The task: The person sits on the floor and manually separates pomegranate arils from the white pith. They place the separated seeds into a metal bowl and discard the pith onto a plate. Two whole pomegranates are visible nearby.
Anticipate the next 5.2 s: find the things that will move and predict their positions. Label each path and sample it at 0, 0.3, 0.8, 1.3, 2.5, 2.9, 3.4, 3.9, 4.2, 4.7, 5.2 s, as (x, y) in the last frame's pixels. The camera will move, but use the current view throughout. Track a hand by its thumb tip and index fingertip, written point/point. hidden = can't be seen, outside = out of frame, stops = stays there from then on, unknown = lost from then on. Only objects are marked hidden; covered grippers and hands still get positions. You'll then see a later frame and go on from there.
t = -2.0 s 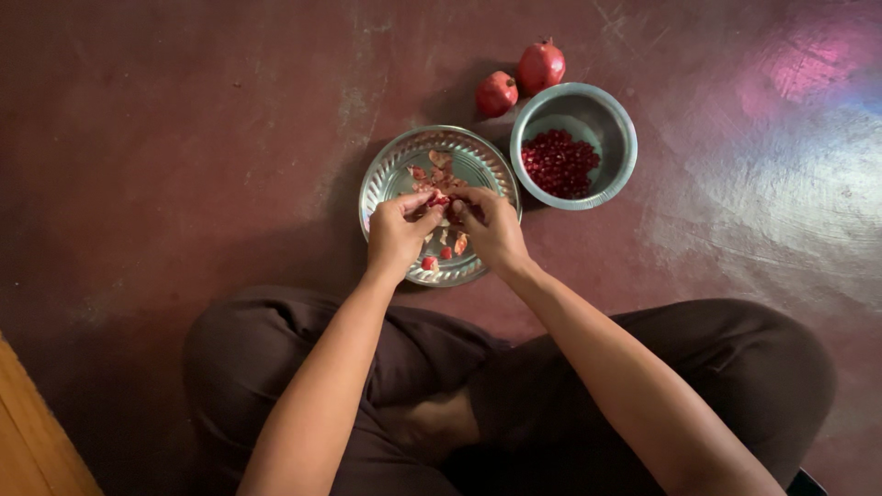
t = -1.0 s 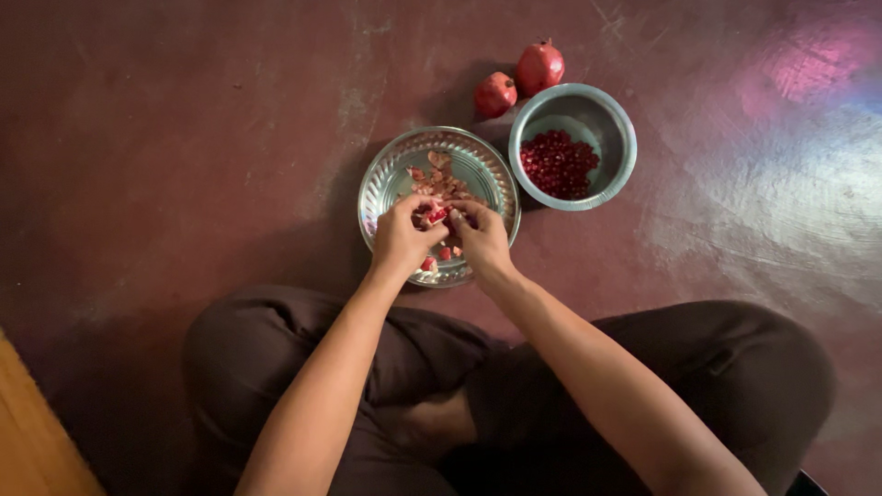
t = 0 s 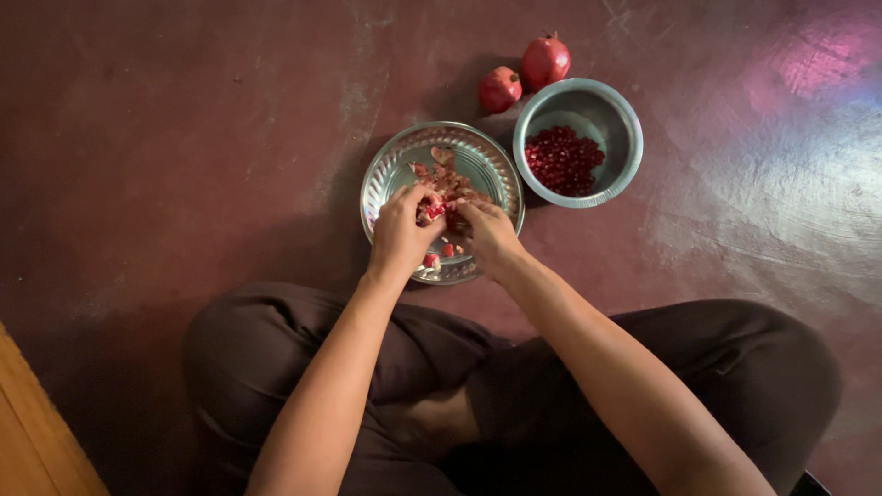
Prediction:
pomegranate piece with white pith: (434, 209) (432, 209) (428, 208) (424, 202) (434, 215) (435, 213) (427, 207) (423, 205) (410, 200) (412, 193) (422, 198)
left hand: (440, 218)/(431, 195) (440, 214)/(431, 196) (440, 215)/(426, 198) (437, 208)/(427, 196) (447, 221)/(447, 203) (446, 218)/(443, 202) (447, 209)/(437, 204) (446, 205)/(435, 207) (432, 191)/(424, 190) (422, 189)/(424, 187) (433, 200)/(439, 169)
right hand: (463, 200)/(450, 203) (457, 200)/(449, 202) (451, 202)/(441, 203) (463, 199)/(450, 201) (462, 205)/(451, 198) (463, 200)/(451, 198) (453, 196)/(449, 198) (452, 202)/(449, 197) (475, 183)/(460, 187) (547, 179)/(539, 165) (615, 135)/(597, 113)

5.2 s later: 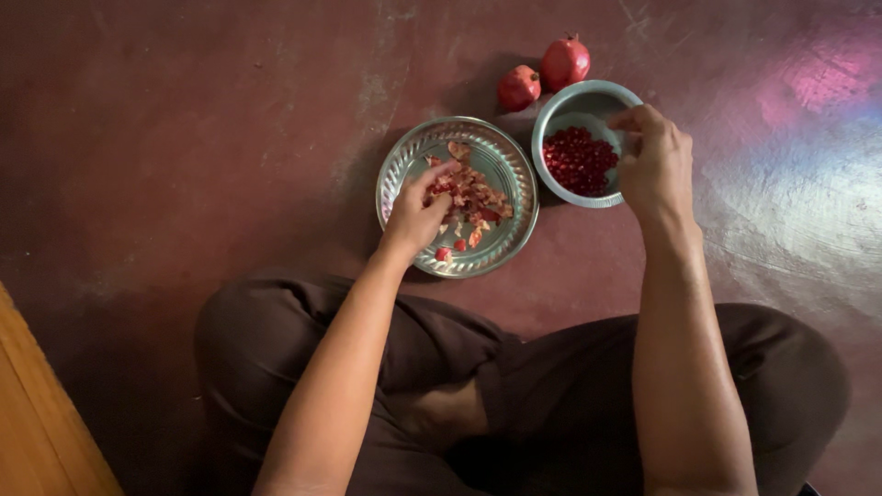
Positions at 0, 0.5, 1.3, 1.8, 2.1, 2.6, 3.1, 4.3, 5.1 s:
pomegranate piece with white pith: (437, 194) (444, 194) (451, 185) (448, 188) (448, 189) (447, 190) (450, 188) stops
left hand: (448, 197)/(455, 167) (464, 204)/(456, 176) (460, 189)/(460, 178) (450, 190)/(447, 176) (456, 189)/(448, 177) (450, 190)/(448, 181) (454, 189)/(450, 180) (455, 188)/(456, 181) (452, 191)/(435, 189)
right hand: (634, 139)/(618, 117) (492, 166)/(489, 166) (475, 179)/(461, 171) (466, 185)/(456, 172) (462, 192)/(457, 174) (461, 199)/(455, 171) stops

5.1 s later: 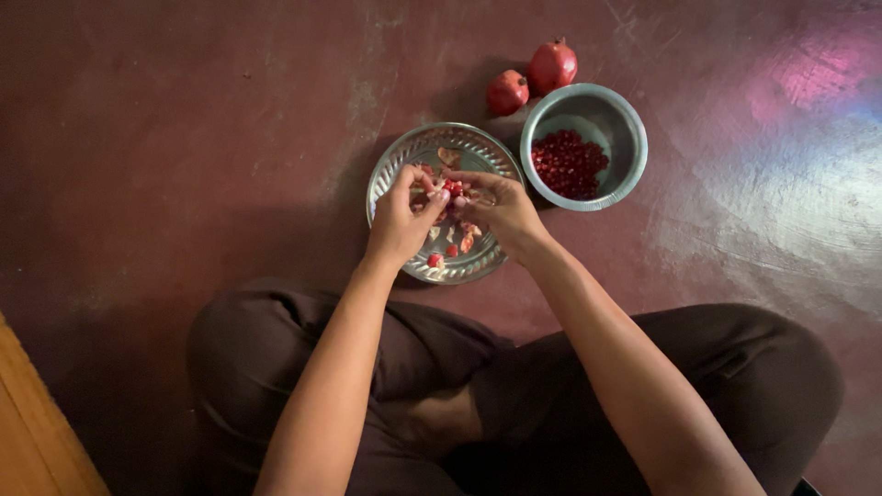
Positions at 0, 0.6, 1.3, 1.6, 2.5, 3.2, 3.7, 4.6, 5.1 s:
pomegranate piece with white pith: (449, 189) (445, 195) (455, 198) (457, 202) (460, 197) (444, 195) (441, 196) (436, 192) (430, 197)
left hand: (446, 193)/(429, 191) (449, 202)/(442, 186) (453, 210)/(455, 184) (455, 218)/(458, 188) (460, 207)/(465, 178) (457, 198)/(449, 179) (454, 199)/(443, 184) (451, 192)/(434, 183) (449, 199)/(437, 191)
right hand: (456, 202)/(448, 175) (460, 191)/(447, 182) (470, 190)/(455, 184) (473, 195)/(454, 187) (476, 182)/(458, 182) (474, 172)/(450, 172) (473, 180)/(450, 174) (466, 183)/(452, 179) (457, 195)/(452, 188)

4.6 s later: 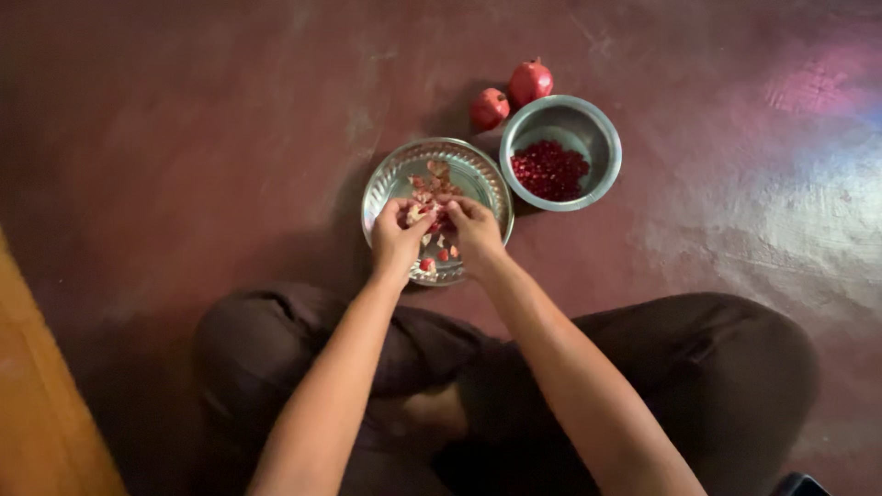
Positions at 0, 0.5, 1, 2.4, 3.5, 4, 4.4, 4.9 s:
pomegranate piece with white pith: (420, 212) (415, 217) (416, 218) (413, 215) (400, 206) stops
left hand: (433, 212)/(418, 204) (430, 217)/(420, 211) (426, 215)/(410, 210) (423, 210)/(412, 205) (416, 202)/(403, 202) stops
right hand: (448, 204)/(436, 200) (440, 215)/(438, 209) (447, 213)/(436, 208) (436, 217)/(429, 220) (486, 183)/(467, 179) (473, 186)/(461, 185) stops

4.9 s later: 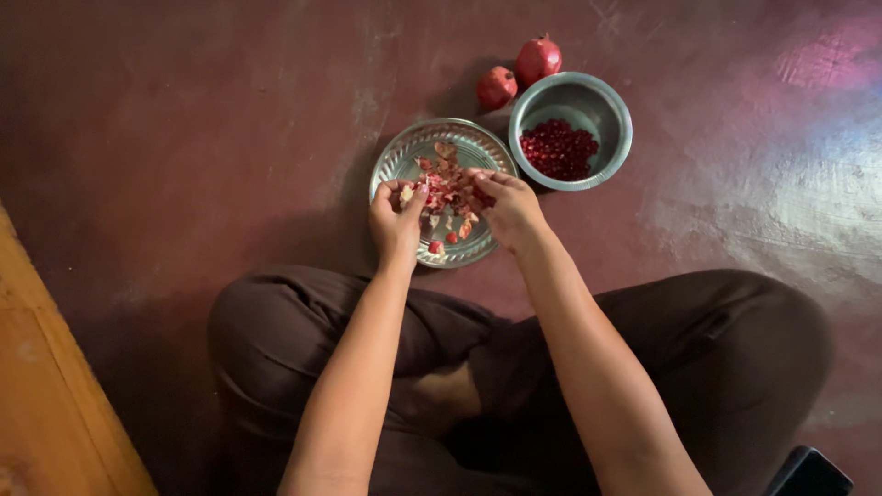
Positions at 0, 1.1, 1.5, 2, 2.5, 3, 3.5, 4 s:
pomegranate piece with white pith: (408, 193) (416, 196) (428, 201) (443, 203) (458, 205) (450, 200) (437, 199) (434, 197)
handful of red pomegranate arils: (481, 194) (531, 147) hidden hidden hidden hidden hidden hidden
left hand: (424, 187)/(411, 187) (433, 194)/(422, 191) (442, 198)/(430, 192) (464, 207)/(474, 193) (461, 215)/(470, 181) (453, 209)/(449, 168) (443, 202)/(442, 176) (441, 201)/(438, 180)
right hand: (483, 173)/(471, 174) (545, 143)/(537, 126) (467, 181)/(450, 184) (482, 182)/(447, 186) (474, 181)/(449, 180) (471, 177)/(452, 179) (466, 174)/(454, 174) (457, 183)/(452, 180)

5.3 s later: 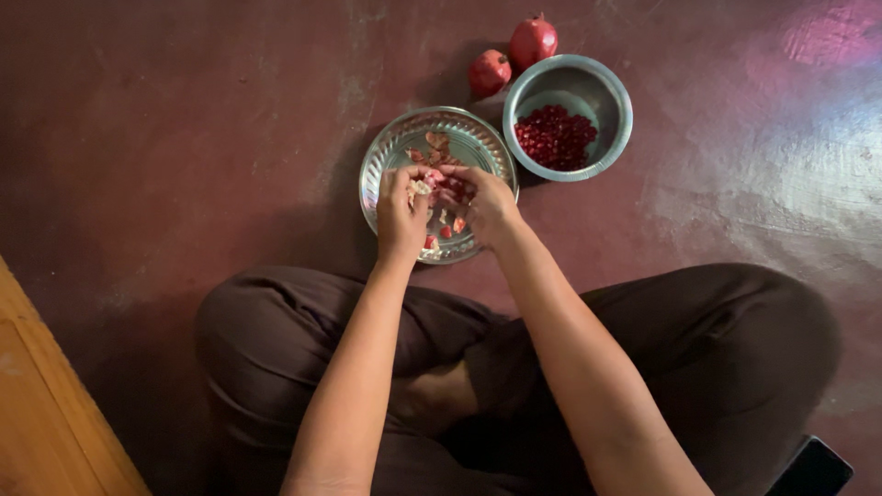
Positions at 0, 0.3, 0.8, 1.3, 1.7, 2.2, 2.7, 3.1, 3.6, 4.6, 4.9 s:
pomegranate piece with white pith: (420, 186) (408, 184) (412, 195) (416, 197) (412, 194) (402, 192) (416, 189) (422, 187) (433, 188) (427, 177) (436, 179)
left hand: (426, 188)/(424, 171) (414, 177)/(413, 166) (433, 187)/(429, 182) (438, 189)/(430, 182) (431, 186)/(425, 184) (428, 184)/(418, 186) (417, 178)/(421, 170) (434, 193)/(434, 178) (445, 195)/(432, 163) (435, 179)/(438, 187) (439, 182)/(440, 193)
right hand: (464, 171)/(446, 171) (453, 181)/(445, 171) (455, 179)/(451, 170) (451, 181)/(449, 170) (465, 171)/(451, 172) (450, 193)/(447, 190) (580, 130)/(568, 117) (592, 113)/(574, 97) (491, 166)/(486, 151) (458, 204)/(452, 185) (448, 200)/(452, 176)

